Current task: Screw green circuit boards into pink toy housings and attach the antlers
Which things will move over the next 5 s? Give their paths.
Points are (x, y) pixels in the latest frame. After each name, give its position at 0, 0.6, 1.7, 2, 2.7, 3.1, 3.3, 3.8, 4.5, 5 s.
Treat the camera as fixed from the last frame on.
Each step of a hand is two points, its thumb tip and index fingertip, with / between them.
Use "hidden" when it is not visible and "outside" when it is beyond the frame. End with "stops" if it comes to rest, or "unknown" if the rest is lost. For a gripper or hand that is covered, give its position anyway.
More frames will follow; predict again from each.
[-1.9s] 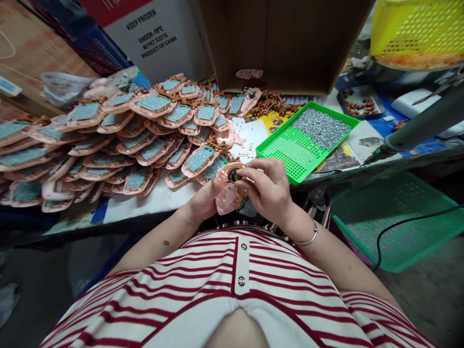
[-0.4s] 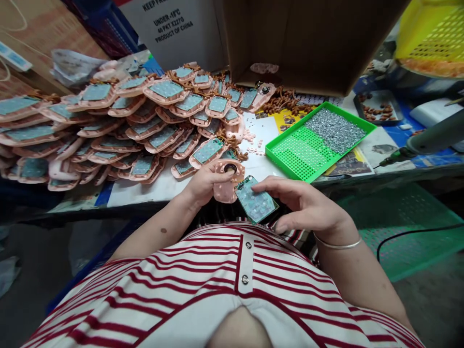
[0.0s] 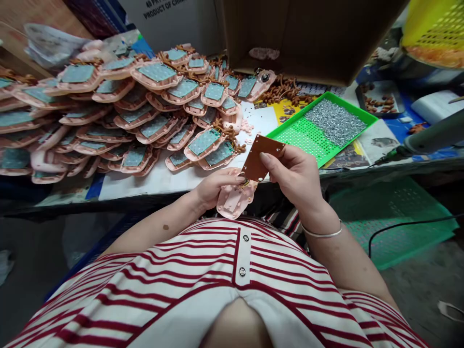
green circuit board: (262, 159) (262, 155) (259, 170) (269, 169) (264, 171) (261, 169) (260, 170) (257, 171) (255, 173) (253, 175)
left hand: (247, 179)/(253, 181) (255, 183)/(257, 181) (252, 189)/(252, 186) (252, 189)/(253, 186) (253, 191)/(252, 184) (244, 186)/(247, 181) (246, 185)/(249, 181) (244, 185)/(245, 169) (240, 187)/(244, 171) (241, 185)/(246, 177)
right hand: (258, 154)/(262, 163) (259, 151)/(266, 160) (263, 171)/(266, 154) (271, 180)/(266, 168) (265, 163)/(262, 162) (257, 158)/(256, 156) (256, 158)/(257, 159) (253, 159)/(258, 167) (255, 168)/(254, 166) (253, 178)/(249, 172)

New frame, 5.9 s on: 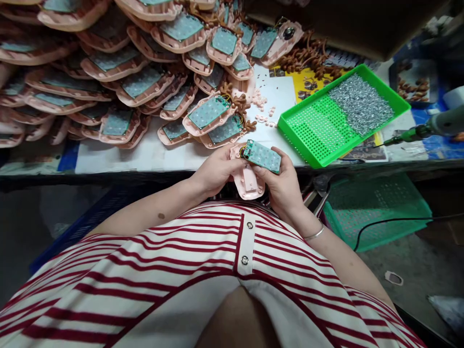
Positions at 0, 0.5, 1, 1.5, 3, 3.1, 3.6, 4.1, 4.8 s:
pink toy housing: (247, 175) (247, 175) (244, 175) (242, 171) (241, 165) (241, 166) (242, 164) (258, 136) (261, 135)
green circuit board: (262, 157) (262, 157) (260, 157) (250, 172) (242, 167) (242, 168) (244, 170) (259, 135) (261, 135)
left hand: (252, 164)/(255, 153) (252, 165)/(254, 153) (246, 168)/(251, 158) (251, 161)/(254, 154) (247, 152)/(253, 146) (248, 154)/(255, 146) (252, 156)/(258, 148) (272, 144)/(277, 119) (276, 143)/(276, 125)
right hand: (253, 164)/(271, 146) (251, 165)/(273, 145) (268, 164)/(274, 140) (261, 184)/(250, 178) (238, 193)/(240, 171) (236, 192)/(242, 153) (236, 187)/(242, 138) (241, 163)/(266, 110) (242, 159)/(269, 115)

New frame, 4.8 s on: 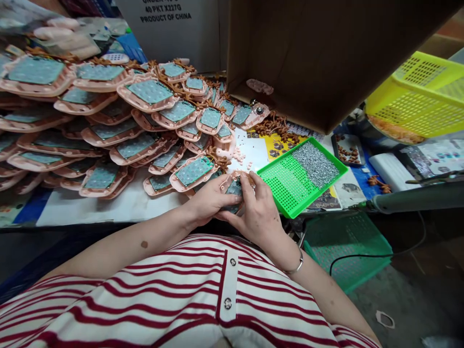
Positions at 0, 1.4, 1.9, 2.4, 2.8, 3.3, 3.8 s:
pink toy housing: (234, 190) (241, 205) (243, 205) stops
green circuit board: (234, 190) (240, 206) (243, 206) stops
gray electric screwdriver: (422, 199) (422, 199) (419, 173) (361, 141) (346, 141) (340, 158) (315, 155)
left hand: (245, 199)/(246, 182) (255, 211)/(255, 193) (256, 209)/(255, 196) (258, 206)/(256, 194) (258, 206)/(257, 194) (257, 205)/(254, 193) (254, 205)/(254, 191)

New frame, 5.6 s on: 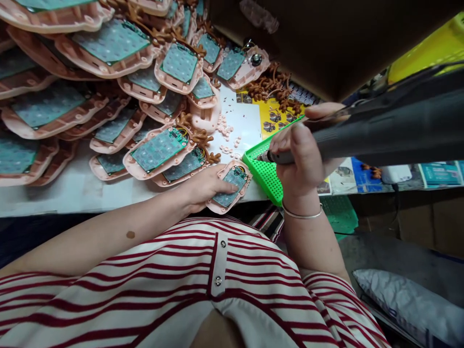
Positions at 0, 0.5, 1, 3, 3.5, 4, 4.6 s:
gray electric screwdriver: (373, 130) (380, 139) (387, 148) hidden (395, 229) outside outside
left hand: (243, 192)/(243, 178) (245, 192)/(245, 179) (244, 189)/(242, 176) (236, 188)/(237, 174) (242, 199)/(250, 172) (240, 200)/(244, 181) (238, 200)/(242, 183)

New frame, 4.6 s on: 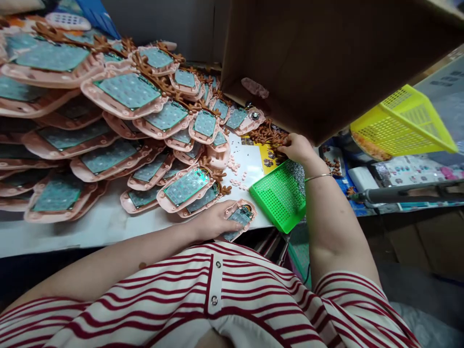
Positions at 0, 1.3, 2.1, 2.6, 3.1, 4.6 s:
pink toy housing: (237, 221) (223, 213) (236, 236) (232, 234) (231, 234) (231, 247)
green circuit board: (237, 222) (222, 215) (235, 238) (232, 236) (231, 235) (232, 248)
brown toy antlers: (279, 145) (257, 201) (261, 202) (261, 195) (259, 198) (258, 222)
left hand: (248, 228)/(247, 212) (235, 212)/(235, 196) (250, 242)/(255, 213) (247, 239)/(250, 217) (244, 241)/(248, 218) (244, 257)/(246, 242)
right hand: (278, 149)/(282, 145) (263, 203)/(270, 195) (266, 206)/(267, 204) (261, 206)/(264, 206) (258, 210)/(261, 208) (255, 221)/(255, 212)

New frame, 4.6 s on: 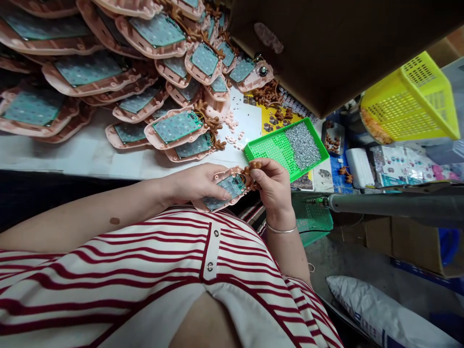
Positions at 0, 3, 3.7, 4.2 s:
pink toy housing: (223, 190) (194, 111) (182, 113) (182, 113)
green circuit board: (223, 191) (193, 111) (182, 112) (182, 112)
brown toy antlers: (253, 173) (227, 96) (226, 114) (226, 114)
pink toy housing: (268, 38) hidden outside (205, 174)
left hand: (235, 200)/(238, 191) (196, 130)/(213, 121) (189, 93)/(215, 117) (197, 142)/(234, 170)

